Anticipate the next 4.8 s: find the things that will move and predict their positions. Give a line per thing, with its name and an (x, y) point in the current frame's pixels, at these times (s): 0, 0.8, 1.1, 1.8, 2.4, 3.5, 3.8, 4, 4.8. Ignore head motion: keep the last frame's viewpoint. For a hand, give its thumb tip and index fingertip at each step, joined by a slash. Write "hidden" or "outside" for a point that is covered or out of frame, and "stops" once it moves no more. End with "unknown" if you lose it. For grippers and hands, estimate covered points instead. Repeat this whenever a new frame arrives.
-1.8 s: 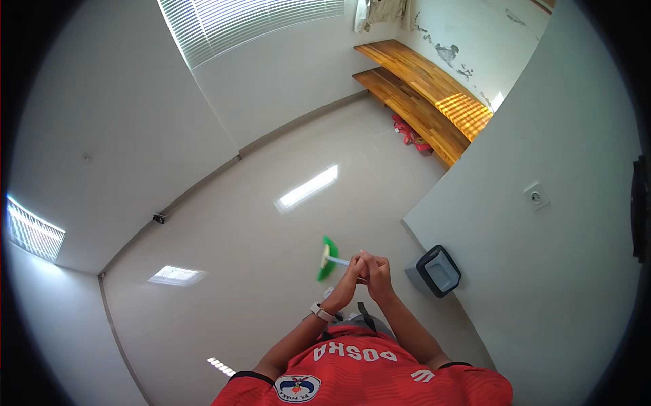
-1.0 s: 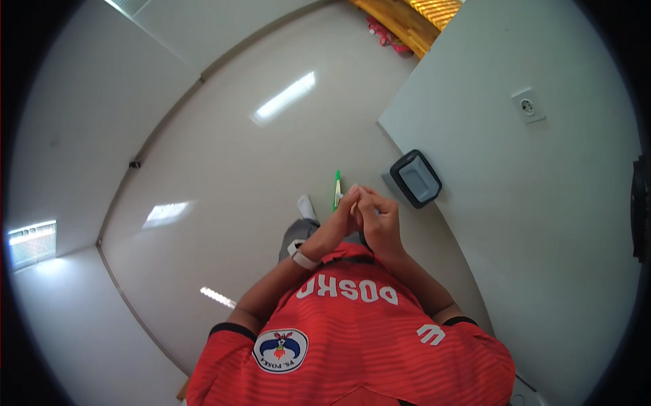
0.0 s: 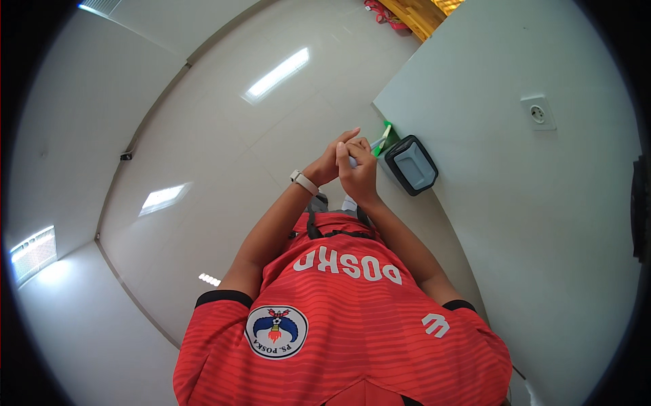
green broom with pale blue handle: (377, 143) (341, 125) (346, 126) (374, 96) (372, 76) (424, 82) (428, 95) (428, 99) (408, 94)
left hand: (351, 131)/(366, 157) (314, 114)/(337, 141) (318, 111)/(340, 141) (342, 86)/(370, 94) (354, 75)/(375, 87) (408, 78)/(424, 114) (418, 95)/(422, 135) (430, 111)/(427, 141) (425, 127)/(425, 121)
right hand: (339, 148)/(342, 158) (295, 131)/(304, 142) (299, 127)/(306, 137) (320, 94)/(331, 108) (327, 95)/(337, 112) (401, 87)/(404, 105) (422, 104)/(416, 119) (429, 107)/(422, 123) (428, 99)/(432, 121)

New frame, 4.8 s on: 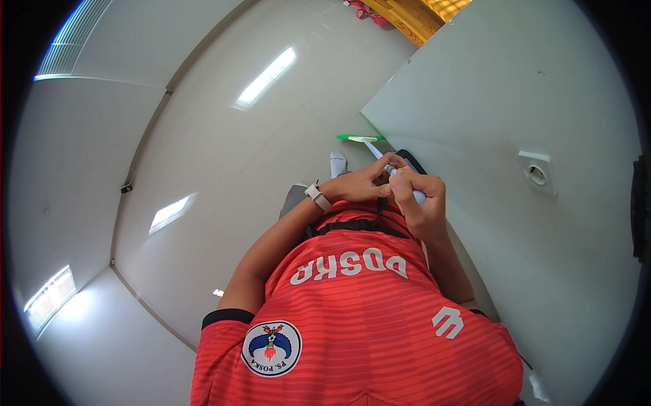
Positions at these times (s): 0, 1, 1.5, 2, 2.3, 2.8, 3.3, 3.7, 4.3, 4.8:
green broom with pale blue handle: (378, 154) (367, 144) (356, 131) (352, 141) (347, 149) (346, 128) (335, 96) (250, 45) (312, 79) (315, 69)
left hand: (399, 189)/(405, 169) (401, 163)/(398, 151) (395, 151)/(390, 138) (392, 162)/(386, 150) (388, 166)/(378, 158) (385, 143)/(368, 147) (360, 105)/(348, 107) (282, 56)/(276, 63) (343, 90)/(331, 99) (332, 85)/(324, 95)
right hand: (396, 178)/(401, 201) (388, 139)/(398, 164) (396, 138)/(403, 159) (419, 171)/(421, 193) (410, 191)/(416, 206) (343, 182)/(363, 185) (326, 107)/(336, 115) (288, 53)/(299, 71) (242, 90)/(258, 93) (278, 74)/(284, 85)

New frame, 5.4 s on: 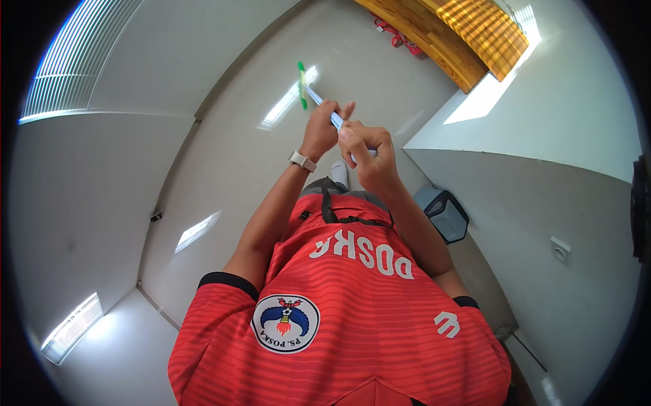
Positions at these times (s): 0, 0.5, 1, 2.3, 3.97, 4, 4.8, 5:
green broom with pale blue handle: (321, 103) (401, 138) (337, 103) (354, 85) (297, 40) (296, 39) (374, 116) (347, 109)
left hand: (352, 108)/(339, 121) (406, 144)/(395, 145) (369, 113)/(362, 114) (376, 107)/(370, 107) (329, 70)/(326, 57) (328, 69)/(325, 57) (382, 125)/(377, 119) (374, 114)/(366, 109)
right hand: (342, 133)/(353, 157) (351, 147)/(353, 157) (371, 126)/(374, 147) (360, 83)/(365, 102) (323, 51)/(326, 69) (321, 49)/(325, 69) (357, 109)/(360, 119) (362, 113)/(367, 129)

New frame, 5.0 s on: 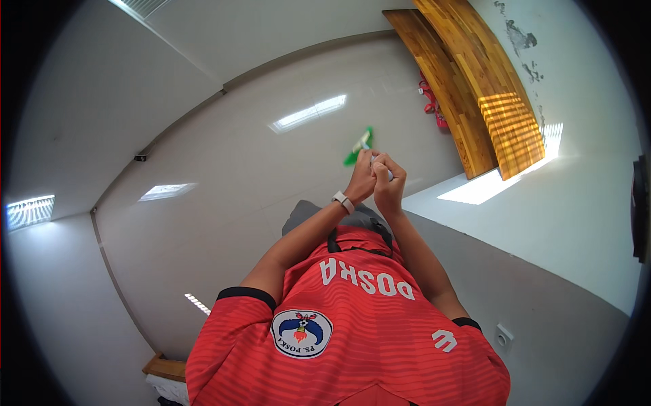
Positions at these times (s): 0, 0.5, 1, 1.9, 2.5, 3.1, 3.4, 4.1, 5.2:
green broom with pale blue handle: (368, 151) (334, 205) (336, 261) (299, 269) (288, 319) (266, 305) (245, 372) (254, 349) (230, 354)
left hand: (387, 165)/(382, 158) (367, 217)/(363, 212) (354, 258)/(357, 250) (325, 248)/(315, 245) (316, 301)/(309, 298) (298, 301)/(288, 288) (286, 315)/(274, 299) (272, 333)/(258, 329) (250, 332)/(249, 324)
right hand: (381, 161)/(378, 175) (331, 229)/(336, 247) (326, 249)/(327, 262) (380, 299)/(367, 318) (294, 336)/(305, 337) (262, 327)/(273, 326) (239, 371)/(260, 373) (242, 363)/(261, 368) (225, 382)/(240, 384)

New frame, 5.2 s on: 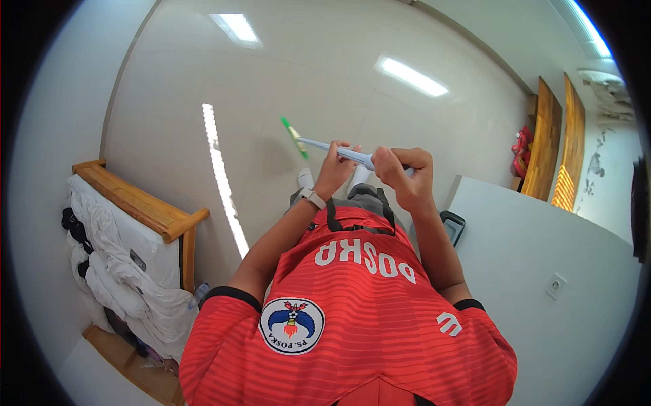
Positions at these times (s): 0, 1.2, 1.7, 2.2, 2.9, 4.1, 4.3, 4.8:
green broom with pale blue handle: (334, 149) (323, 146) (327, 146) (327, 148) (331, 147) (371, 164) (342, 187) (260, 189)
left hand: (359, 150)/(349, 147) (351, 169)/(329, 150) (349, 171)/(331, 148) (351, 170)/(332, 148) (356, 171)/(337, 147) (376, 167)/(376, 155) (355, 184)/(347, 177) (276, 184)/(267, 183)
right hand: (379, 154)/(386, 179) (338, 180)/(344, 190) (341, 178)/(346, 187) (343, 178)/(347, 186) (353, 175)/(358, 185) (323, 210)/(339, 220) (312, 239)/(332, 245) (273, 197)/(289, 212)

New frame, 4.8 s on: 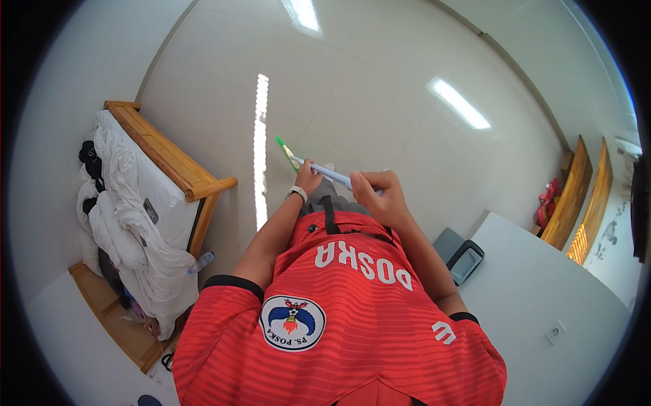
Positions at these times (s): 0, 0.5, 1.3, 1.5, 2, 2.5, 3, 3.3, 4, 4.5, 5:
green broom with pale blue handle: (317, 168) (323, 152) (335, 128) (334, 132) (283, 170) (353, 145) (366, 140) (315, 171) (354, 147) (383, 145) (306, 168)
left hand: (324, 169)/(315, 165) (329, 171)/(333, 155) (336, 168)/(338, 153) (338, 163)/(337, 148) (299, 173)/(290, 166) (338, 167)/(341, 161) (343, 172)/(347, 160) (335, 180)/(332, 150) (344, 163)/(352, 155) (360, 178)/(363, 161) (311, 167)/(303, 158)
right hand: (353, 177)/(360, 198) (295, 172)/(308, 184) (287, 140)/(299, 150) (258, 152)/(276, 168) (270, 168)/(282, 187) (294, 152)/(306, 163) (279, 146)/(296, 166) (298, 178)/(314, 203) (310, 162)/(321, 169) (337, 138)/(347, 158) (336, 154)/(336, 185)

